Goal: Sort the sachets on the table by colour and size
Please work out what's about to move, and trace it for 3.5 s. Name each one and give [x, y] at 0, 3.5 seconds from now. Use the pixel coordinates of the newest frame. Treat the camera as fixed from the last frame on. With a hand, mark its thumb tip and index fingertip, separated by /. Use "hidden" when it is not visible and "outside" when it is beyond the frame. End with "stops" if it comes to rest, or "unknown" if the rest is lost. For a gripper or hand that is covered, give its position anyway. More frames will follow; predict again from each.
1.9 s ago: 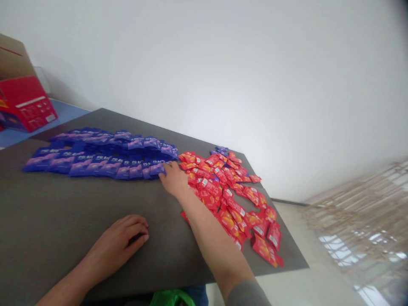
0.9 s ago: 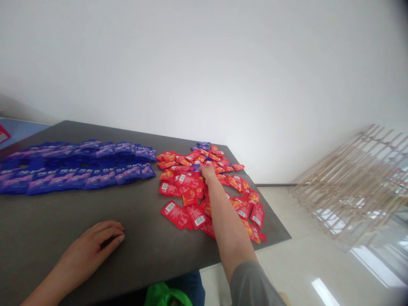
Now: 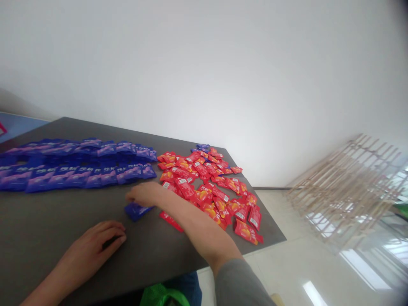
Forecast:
left hand: [126, 239]/[126, 238] [122, 229]/[120, 232]
right hand: [134, 201]/[134, 205] [232, 170]/[235, 171]

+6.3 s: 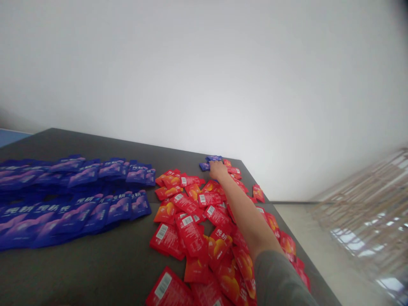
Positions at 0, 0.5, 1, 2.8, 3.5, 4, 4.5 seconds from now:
blue sachet: [205, 167] [201, 166] [188, 177] hidden hidden hidden hidden
blue sachet: hidden hidden hidden [215, 183] [210, 175] [198, 165] [59, 223]
right hand: [211, 172]/[210, 165] [204, 170]/[199, 164] [187, 176]/[187, 181] [215, 184]/[217, 186] [209, 182]/[211, 178] [201, 174]/[202, 177] [69, 222]/[76, 221]

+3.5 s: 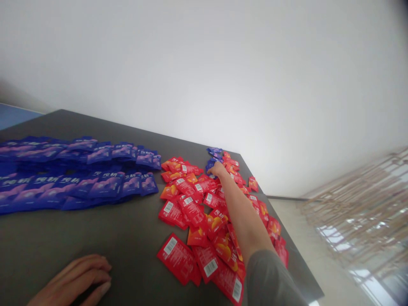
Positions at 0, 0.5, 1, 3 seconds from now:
blue sachet: [210, 165] [200, 155] [85, 191] hidden
blue sachet: hidden hidden [206, 164] [193, 160]
right hand: [209, 172]/[211, 168] [203, 164]/[204, 166] [94, 190]/[98, 191] [205, 165]/[200, 168]

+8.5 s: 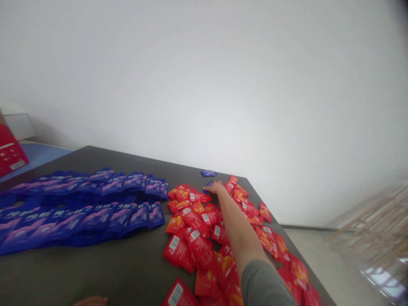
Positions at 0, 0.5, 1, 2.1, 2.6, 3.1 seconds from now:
blue sachet: [208, 173] [208, 173] [208, 173] [208, 173] [199, 176] [200, 184]

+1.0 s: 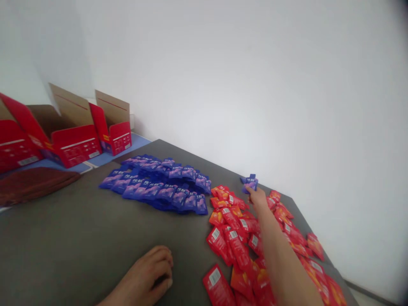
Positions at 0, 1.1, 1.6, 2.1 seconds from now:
blue sachet: [249, 179] [249, 179] [239, 180] [240, 188]

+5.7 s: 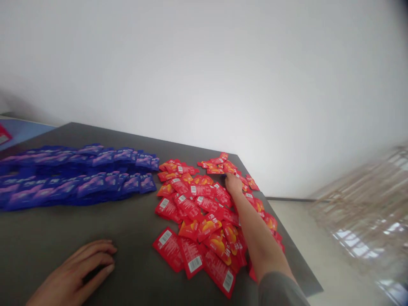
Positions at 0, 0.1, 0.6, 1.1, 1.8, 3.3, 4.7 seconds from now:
blue sachet: hidden hidden [170, 170] [99, 178] [99, 184] stops
bunch of red sachets: [188, 223] [188, 223] [188, 223] [188, 223] [192, 219] [206, 200] [166, 206]
left hand: [110, 267]/[112, 263] [114, 268]/[115, 267] [110, 277]/[115, 276] [107, 296]/[119, 285] [115, 280]/[119, 272] [116, 273]/[117, 269] [115, 284]/[120, 281]
right hand: [228, 179]/[226, 176] [229, 178]/[226, 177] [167, 159]/[174, 162] [96, 170]/[97, 171] [131, 242]/[143, 204] [179, 211]/[194, 201] [91, 244]/[107, 246]

